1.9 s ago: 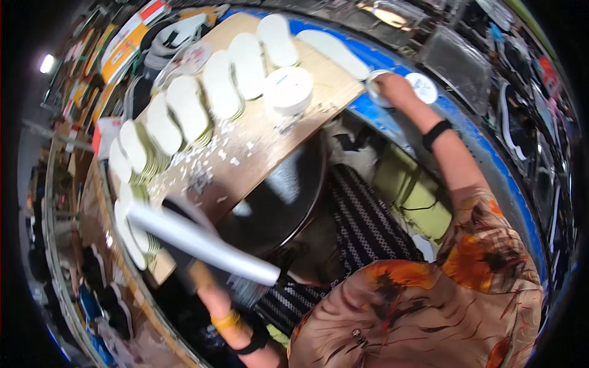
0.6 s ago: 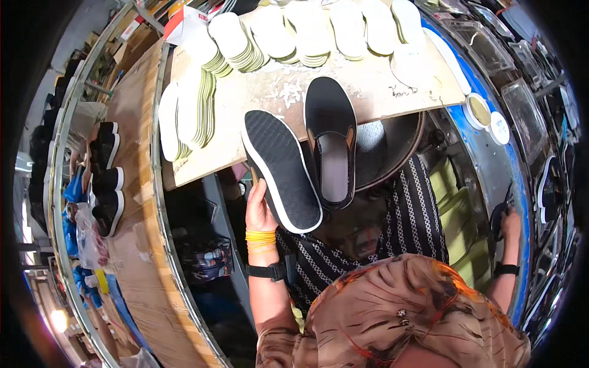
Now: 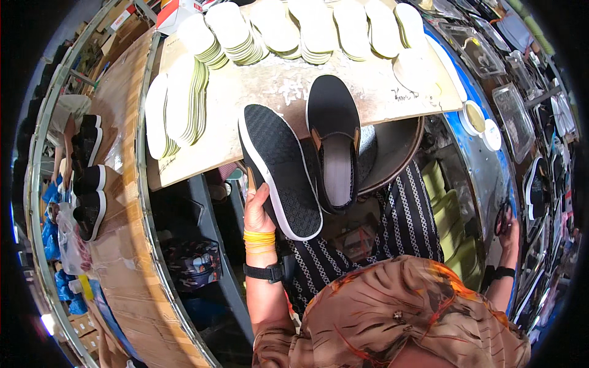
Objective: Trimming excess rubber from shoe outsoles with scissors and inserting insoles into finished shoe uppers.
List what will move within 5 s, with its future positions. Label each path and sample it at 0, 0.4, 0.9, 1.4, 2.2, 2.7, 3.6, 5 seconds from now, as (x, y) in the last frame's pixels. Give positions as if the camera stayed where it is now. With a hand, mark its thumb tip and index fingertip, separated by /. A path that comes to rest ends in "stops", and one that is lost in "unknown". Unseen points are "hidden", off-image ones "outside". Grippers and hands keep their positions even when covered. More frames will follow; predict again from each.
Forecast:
black slip-on shoe with white sole edge: (280, 171) (269, 190) (263, 223) (273, 224) (278, 222) (280, 222) (290, 222) (280, 215)
large black-handled scissors: (503, 216) (438, 210) (337, 238) (351, 238) (348, 228) (338, 229) (358, 229) (321, 184)
left hand: (265, 186)/(265, 168) (252, 217)/(251, 189) (255, 253)/(247, 217) (257, 253)/(255, 220) (265, 244)/(260, 213) (262, 241)/(263, 215) (268, 242)/(276, 216) (261, 245)/(256, 240)
right hand: (508, 211)/(508, 206) (426, 222)/(410, 189) (356, 254)/(346, 226) (377, 241)/(364, 224) (370, 231)/(360, 217) (358, 242)/(345, 219) (379, 241)/(371, 219) (302, 234)/(310, 183)

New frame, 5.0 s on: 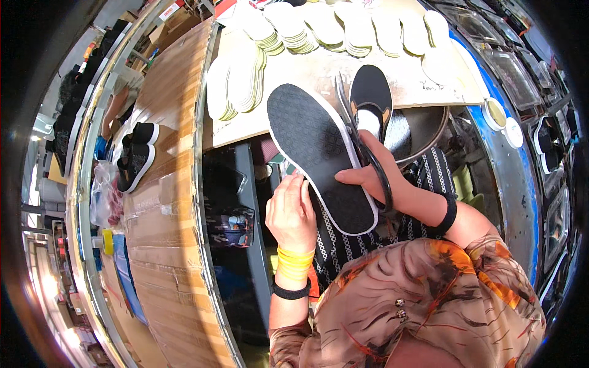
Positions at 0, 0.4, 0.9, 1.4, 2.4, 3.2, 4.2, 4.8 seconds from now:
black slip-on shoe with white sole edge: (321, 158) (323, 162) (324, 152) (310, 130) (317, 134) stops
large black-handled scissors: (357, 138) (354, 138) (357, 125) (342, 114) (335, 127) (334, 126) (338, 127) (333, 128)
left hand: (301, 185)/(298, 177) (304, 181)/(303, 176) (294, 156)/(290, 156) (293, 135)/(289, 135) (296, 140)/(294, 139) (299, 139)/(296, 139) (294, 146)/(293, 144) (301, 144)/(296, 146)
right hand: (339, 175)/(348, 137) (337, 176)/(347, 138) (332, 152)/(342, 133) (342, 130)/(349, 112) (350, 136)/(347, 128) (346, 136)/(347, 132) (356, 132)/(347, 120) (349, 135)/(346, 126)

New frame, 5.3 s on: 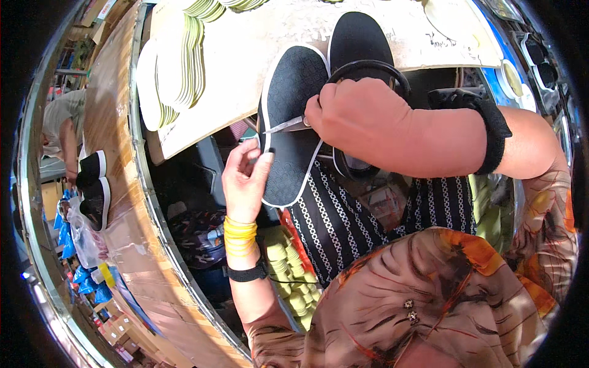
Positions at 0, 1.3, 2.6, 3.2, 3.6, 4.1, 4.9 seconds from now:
large black-handled scissors: (311, 120) (317, 115) (325, 118) (324, 122) (321, 124) (325, 124) (320, 127)
left hand: (263, 153)/(255, 142) (276, 145)/(269, 137) (267, 137)/(261, 135) (267, 137)/(263, 136) (256, 140)/(253, 135) (267, 143)/(264, 135) (262, 140)/(259, 139)
right hand: (343, 125)/(338, 121) (341, 118)/(335, 105) (358, 122)/(350, 111) (354, 127)/(347, 114) (351, 130)/(347, 126) (352, 130)/(351, 120) (345, 134)/(346, 123)

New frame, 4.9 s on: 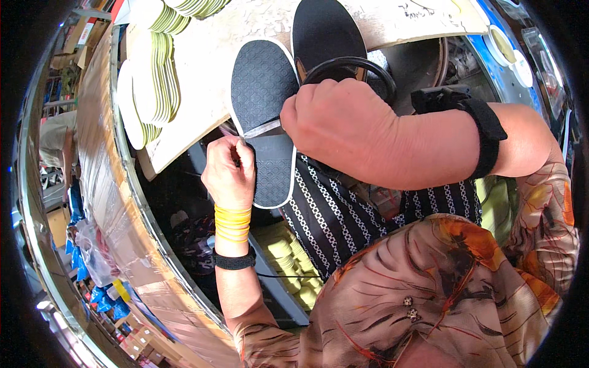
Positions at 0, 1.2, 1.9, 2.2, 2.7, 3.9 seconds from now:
large black-handled scissors: (289, 123) (292, 111) (293, 117) (291, 116) (291, 117) (285, 120)
left hand: (240, 143)/(236, 143) (212, 141)/(217, 144) (237, 142)/(233, 139) (240, 143)/(238, 140) (245, 143)/(238, 142) (238, 139)/(234, 139)
right hand: (317, 127)/(316, 115) (315, 123)/(311, 113) (324, 117)/(318, 106) (321, 121)/(317, 111) (315, 123)/(315, 117) (311, 123)/(308, 114)

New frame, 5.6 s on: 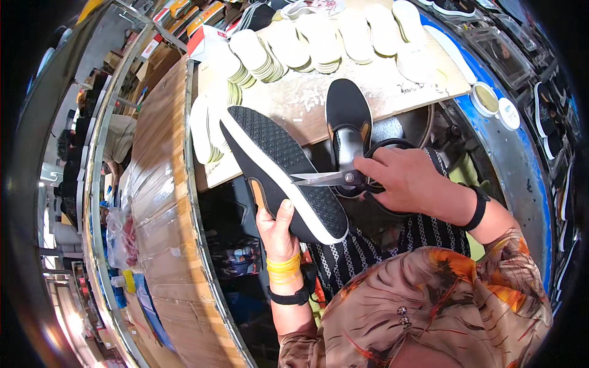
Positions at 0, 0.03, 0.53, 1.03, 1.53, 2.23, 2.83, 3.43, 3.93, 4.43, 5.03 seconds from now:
black slip-on shoe with white sole edge: (280, 175) (279, 175) (287, 178) (295, 182) (288, 179) (285, 168) (305, 147) stops
large black-handled scissors: (355, 178) (356, 178) (356, 183) (353, 191) (412, 149) (524, 203) stops
white and green insole: hidden hidden hidden hidden hidden hidden hidden (251, 43) (274, 16) (265, 207) (309, 171)
white and green insole: hidden hidden hidden hidden hidden hidden hidden (317, 34) (325, 10) (433, 128) (357, 168)
right hand: (376, 190)/(363, 165) (376, 190)/(363, 165) (371, 200)/(362, 173) (361, 212)/(358, 184) (405, 165)/(407, 147) (527, 203)/(533, 196) (371, 164)/(380, 131) (337, 69)/(331, 61) (351, 32)/(343, 27) (490, 96)/(479, 89) (370, 219)/(355, 208)

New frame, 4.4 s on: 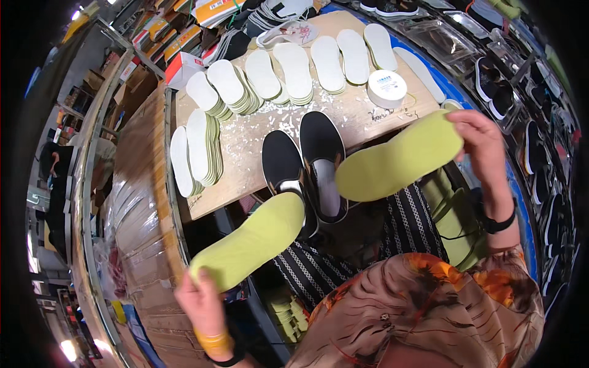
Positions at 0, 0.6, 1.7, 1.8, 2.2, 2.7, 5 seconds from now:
black slip-on shoe with white sole edge: (286, 179) (286, 179) (281, 170) (282, 169) (284, 156) (136, 191) hidden
black slip-on shoe with white sole edge: (324, 166) (324, 166) (313, 142) (314, 142) (322, 146) (144, 166) hidden
white and green insole: (250, 242) (287, 204) (301, 196) (303, 199) (286, 164) hidden hidden
white and green insole: (400, 158) (332, 199) (320, 153) (322, 153) (321, 159) hidden hidden
left hand: (204, 267)/(210, 267) (291, 233)/(291, 217) (306, 164)/(299, 165) (306, 166)/(298, 166) (307, 163)/(300, 166) (131, 184)/(131, 185) (295, 144)/(283, 137)
right hand: (454, 123)/(445, 117) (347, 244)/(332, 236) (334, 182)/(338, 178) (338, 184)/(339, 180) (331, 191)/(329, 186) (406, 44)/(404, 41) outside

